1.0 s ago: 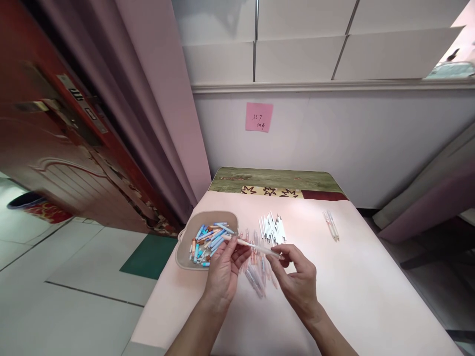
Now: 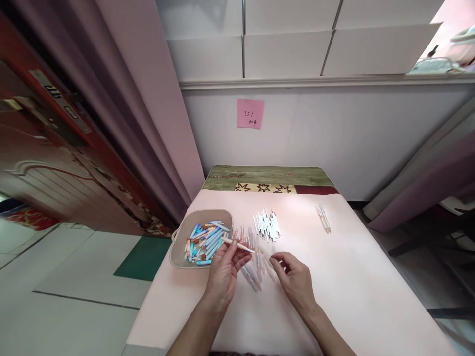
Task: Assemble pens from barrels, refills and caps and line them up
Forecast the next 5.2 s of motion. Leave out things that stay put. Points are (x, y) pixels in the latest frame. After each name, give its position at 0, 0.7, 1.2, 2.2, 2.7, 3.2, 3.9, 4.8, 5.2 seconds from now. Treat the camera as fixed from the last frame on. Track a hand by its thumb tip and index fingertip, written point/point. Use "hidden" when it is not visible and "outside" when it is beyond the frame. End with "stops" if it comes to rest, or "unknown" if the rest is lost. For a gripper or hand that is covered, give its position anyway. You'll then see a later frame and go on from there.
peach pen barrel: (237, 244) (210, 244) (217, 244) (236, 241) (237, 240) (238, 246) (234, 244) stops
clear pink pen tube: hidden (241, 248) (256, 243) (264, 253) (266, 253) (263, 260) (259, 256) (265, 254) (266, 255)
white pen refill: (251, 251) (222, 245) (229, 246) (251, 247) hidden hidden hidden (252, 249) (253, 248)
left hand: (239, 242)/(238, 242) (208, 243)/(210, 242) (216, 241)/(217, 241) (238, 238)/(238, 238) (240, 237)/(240, 237) (241, 241)/(242, 243) (237, 241)/(238, 243) (239, 242)/(238, 242) (240, 240)/(240, 239)
right hand: (274, 260)/(273, 263) (240, 256)/(243, 247) (263, 244)/(263, 240) (271, 259)/(267, 253) (270, 258)/(269, 255) (272, 257)/(269, 270) (264, 261)/(262, 264) (274, 250)/(262, 261) (274, 249)/(264, 266)

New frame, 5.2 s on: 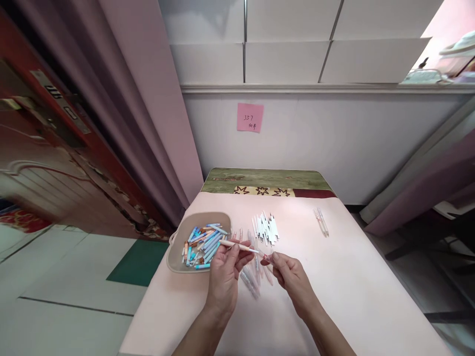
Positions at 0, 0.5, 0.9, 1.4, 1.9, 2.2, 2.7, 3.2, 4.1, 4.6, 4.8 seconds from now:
peach pen barrel: (235, 245) (216, 247) (208, 261) (224, 278) (226, 290) (205, 278) (205, 273) (226, 271) (255, 273) (250, 279) (248, 278)
clear pink pen tube: (266, 258) (268, 268) hidden hidden hidden hidden hidden hidden hidden hidden hidden
clear pink pen tube: hidden hidden hidden hidden hidden hidden (246, 252) (265, 280) (288, 292) (283, 296) (281, 298)
white pen refill: (253, 251) (232, 247) (222, 262) (238, 287) (241, 295) hidden hidden hidden hidden hidden hidden
left hand: (240, 243)/(239, 242) (217, 244)/(218, 242) (207, 261)/(209, 260) (231, 279)/(231, 274) (227, 287)/(228, 289) (202, 280)/(206, 276) (203, 272)/(205, 269) (227, 267)/(228, 265) (261, 273)/(258, 269) (258, 279)/(257, 276) (254, 278)/(255, 279)
right hand: (274, 252)/(264, 270) (274, 270)/(271, 270) (271, 275)/(269, 279) (241, 289)/(242, 289) (242, 299)/(244, 289) (233, 270)/(241, 269) (252, 263)/(252, 264) (270, 278)/(267, 273) (280, 291)/(276, 286) (275, 294)/(272, 284) (272, 295)/(273, 296)

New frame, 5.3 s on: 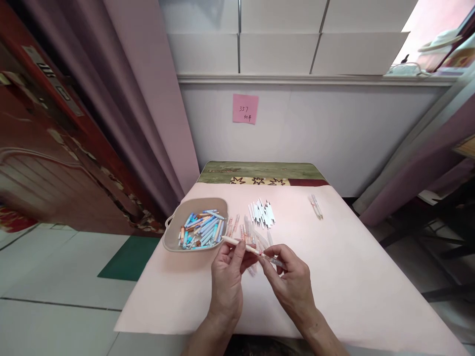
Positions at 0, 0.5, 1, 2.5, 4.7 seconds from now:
clear pink pen tube: (272, 260) (273, 261) (268, 257) (309, 242) (305, 243)
white pen refill: hidden hidden (253, 250) (283, 242) (282, 254)
left hand: (245, 243)/(246, 243) (247, 243)/(247, 244) (240, 240)/(239, 240) (240, 260)/(237, 263) (242, 272)/(246, 269)
right hand: (263, 258)/(266, 259) (264, 259)/(264, 260) (272, 252)/(267, 271) (298, 243)/(296, 248) (296, 246)/(294, 255)

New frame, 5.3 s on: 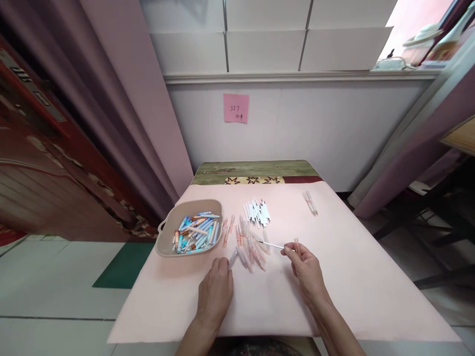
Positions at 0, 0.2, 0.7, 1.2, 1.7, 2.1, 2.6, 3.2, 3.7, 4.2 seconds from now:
clear pink pen tube: (299, 240) (299, 240) (297, 242) (301, 242) hidden hidden hidden (259, 262) (264, 262) (253, 249)
white pen refill: (276, 242) (275, 239) (271, 243) (275, 242) (267, 254) (265, 253) (255, 253) (239, 248) (241, 252) (236, 244)
translucent grey pen barrel: hidden hidden (247, 257) (243, 255) (237, 251) (238, 250) (233, 252) (220, 248) (221, 248) (220, 240)
left hand: (225, 271)/(229, 268) (238, 265)/(245, 256) (242, 268)/(253, 265) (242, 257)/(246, 251) (231, 250)/(232, 250) (235, 247)/(233, 249) (237, 251)/(235, 251) (224, 244)/(224, 245) (227, 245)/(228, 245) (227, 236)/(230, 237)

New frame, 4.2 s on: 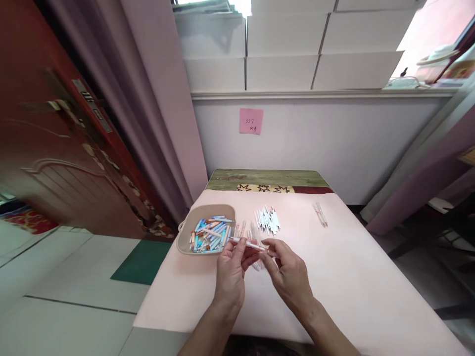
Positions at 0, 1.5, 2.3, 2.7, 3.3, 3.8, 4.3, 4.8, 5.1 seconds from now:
clear pink pen tube: (267, 251) (256, 212) (260, 213) (258, 214) (262, 216) (279, 231) (311, 211) (315, 218) (315, 218)
translucent grey pen barrel: (238, 240) (243, 200) (247, 202) (248, 202) (251, 204) (276, 215) (308, 204) stops
left hand: (245, 237)/(246, 239) (247, 199)/(247, 204) (250, 199)/(250, 203) (253, 200)/(252, 205) (256, 202)/(255, 207) (276, 241)/(292, 236) (260, 261)/(269, 260) (228, 250)/(232, 241) (217, 249)/(223, 246)
right hand: (265, 254)/(263, 247) (259, 210)/(260, 219) (264, 211)/(263, 220) (263, 214)/(263, 223) (263, 217)/(267, 225) (280, 225)/(277, 238) (313, 210)/(315, 212) (286, 225)/(290, 233) (277, 232)/(281, 241)

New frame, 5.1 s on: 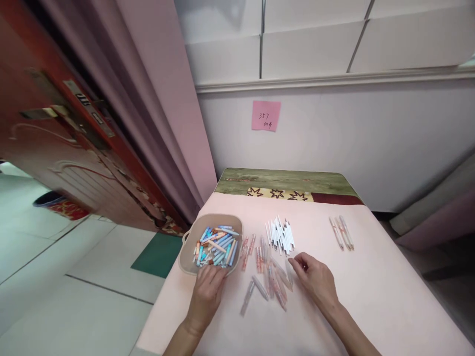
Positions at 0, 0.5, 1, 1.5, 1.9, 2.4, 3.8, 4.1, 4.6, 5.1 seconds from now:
translucent grey pen barrel: (247, 298) (247, 298) (249, 294) (250, 291) (249, 282) (253, 243) (262, 254) (257, 260) (266, 254) hidden
white pen refill: hidden hidden hidden hidden (282, 244) (291, 253) (280, 259) (283, 252) (278, 252) hidden
left hand: (223, 277)/(230, 273) (216, 244)/(218, 244) (258, 277)/(258, 280) (252, 297)/(248, 299) (251, 288)/(250, 293) (257, 245)/(256, 240) (260, 248)/(258, 250) (258, 247)/(263, 247) (269, 260)/(274, 254) (273, 269)/(282, 267)
right hand: (293, 260)/(298, 270) (294, 269)/(300, 280) (299, 258)/(298, 263) (299, 267)/(297, 271) (287, 250)/(286, 252) (291, 258)/(290, 263) (290, 267)/(283, 263) (294, 263)/(285, 257) (297, 255)/(285, 254) (286, 261)/(275, 262)

